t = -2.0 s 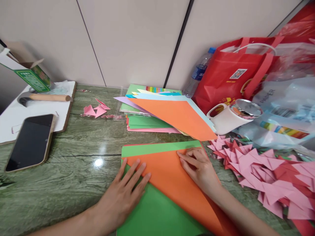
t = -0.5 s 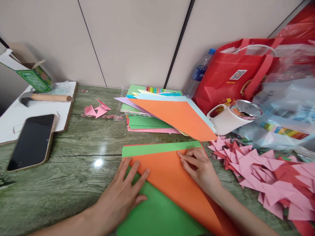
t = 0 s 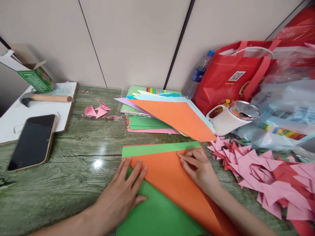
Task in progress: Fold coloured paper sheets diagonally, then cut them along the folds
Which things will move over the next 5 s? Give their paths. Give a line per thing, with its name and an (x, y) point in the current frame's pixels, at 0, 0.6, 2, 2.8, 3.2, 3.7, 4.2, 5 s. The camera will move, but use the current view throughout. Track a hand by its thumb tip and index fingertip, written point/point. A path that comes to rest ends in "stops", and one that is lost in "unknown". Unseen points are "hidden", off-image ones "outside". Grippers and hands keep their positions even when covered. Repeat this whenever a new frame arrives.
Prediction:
orange paper sheet: (176, 180) (175, 179) (172, 167) (169, 166) (166, 163) (167, 163) (170, 166) (181, 173)
left hand: (144, 196)/(146, 170) (141, 193)/(146, 167) outside/(210, 229) (162, 227)/(162, 181) (132, 184)/(130, 155) (148, 197)/(141, 163) outside (122, 144)/(122, 138)
right hand: (183, 159)/(176, 156) (183, 159)/(176, 156) (178, 156)/(179, 150) (180, 159)/(178, 156) (179, 159)/(180, 158) (178, 157)/(180, 153) (178, 156)/(180, 152) (172, 221)/(161, 204)

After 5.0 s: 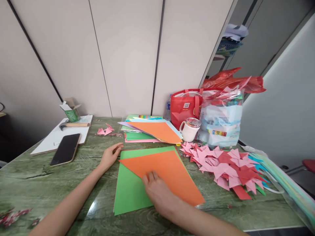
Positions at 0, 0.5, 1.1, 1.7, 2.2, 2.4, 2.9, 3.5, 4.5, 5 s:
orange paper sheet: (165, 172) (176, 120) (160, 128) stops
green paper sheet: (135, 189) (135, 189) (135, 189) (149, 170) (151, 166) (154, 162) (153, 163) (151, 160) (148, 155) (147, 155)
left hand: (122, 146)/(123, 145) (121, 147)/(123, 145) (122, 148)/(124, 146) (124, 149)/(125, 148) (122, 147)/(125, 147) (120, 147)/(124, 144) (131, 163)/(137, 158) (133, 168)/(143, 162) (137, 171)/(134, 159) (137, 170)/(132, 158)
right hand: (154, 195)/(146, 185) (175, 106)/(170, 105) (143, 147)/(140, 146) (130, 216)/(130, 208) (139, 188)/(130, 184) (147, 169)/(141, 168) (159, 157)/(156, 155) (159, 158)/(157, 157) (159, 155)/(157, 155) (158, 155)/(157, 155)

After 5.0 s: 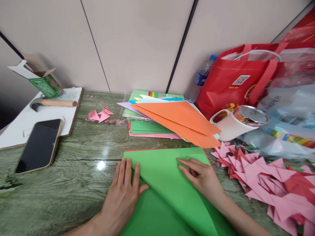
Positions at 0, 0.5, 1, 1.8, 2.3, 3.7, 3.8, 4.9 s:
left hand: (148, 187)/(139, 165) (146, 184)/(144, 164) (147, 184)/(143, 166) (144, 184)/(142, 166) (146, 184)/(142, 166) (147, 184)/(142, 166) (147, 184)/(142, 166) (136, 192)/(136, 167)

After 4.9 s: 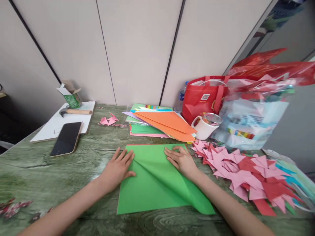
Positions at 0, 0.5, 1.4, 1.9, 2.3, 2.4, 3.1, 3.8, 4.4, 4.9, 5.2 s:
green paper sheet: (165, 169) (167, 167) (162, 164) (166, 167) (163, 166) (162, 165) (162, 166) (167, 155) (184, 116) (174, 123) (174, 123)
green paper sheet: (145, 192) (145, 192) (145, 192) (145, 192) (145, 192) (145, 192) (145, 192) (145, 192) (145, 192) (160, 175) (161, 177)
left hand: (134, 174)/(135, 157) (160, 182)/(165, 162) outside/(193, 218) (158, 217)/(165, 180) (131, 169)/(136, 152) (129, 165)/(133, 150) (129, 164)/(130, 147) (125, 157)/(126, 142) (127, 159)/(129, 149) stops
right hand: (168, 158)/(164, 152) (168, 158)/(164, 152) (168, 156)/(164, 152) (167, 156)/(163, 152) (168, 157)/(164, 152) (168, 157)/(164, 152) (166, 162)/(163, 157) (175, 167)/(166, 163) (169, 125)/(163, 124) (131, 222)/(126, 204) (138, 221)/(125, 208)

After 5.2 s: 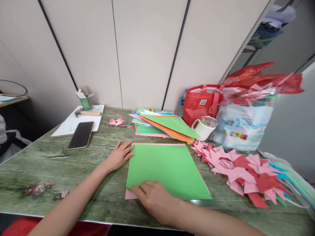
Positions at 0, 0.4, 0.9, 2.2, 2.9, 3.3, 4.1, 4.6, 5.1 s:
green paper sheet: (163, 168) (166, 163) (167, 160) (164, 149) stops
left hand: (133, 154)/(136, 147) (131, 152)/(135, 145) (139, 156)/(145, 145) (147, 161)/(151, 153) stops
right hand: (144, 203)/(132, 191) (157, 166)/(150, 165) (169, 153)/(166, 153) (172, 150)/(168, 149) (172, 150)/(169, 149) stops

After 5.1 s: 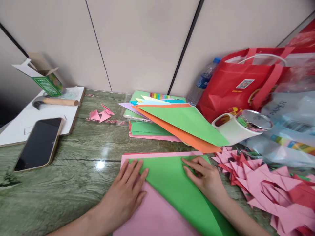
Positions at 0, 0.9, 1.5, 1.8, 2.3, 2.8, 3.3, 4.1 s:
green paper sheet: (178, 185) (183, 190) (193, 196) (189, 195) (186, 194) (179, 189) (179, 188) (183, 189)
left hand: (146, 190)/(149, 171) (154, 197)/(150, 172) outside/(189, 199) outside/(205, 230) outside/(200, 232) (147, 204)/(144, 169) (151, 205)/(146, 167) outside/(201, 219)
right hand: (187, 167)/(181, 161) (185, 166)/(181, 162) (184, 164)/(181, 161) stops

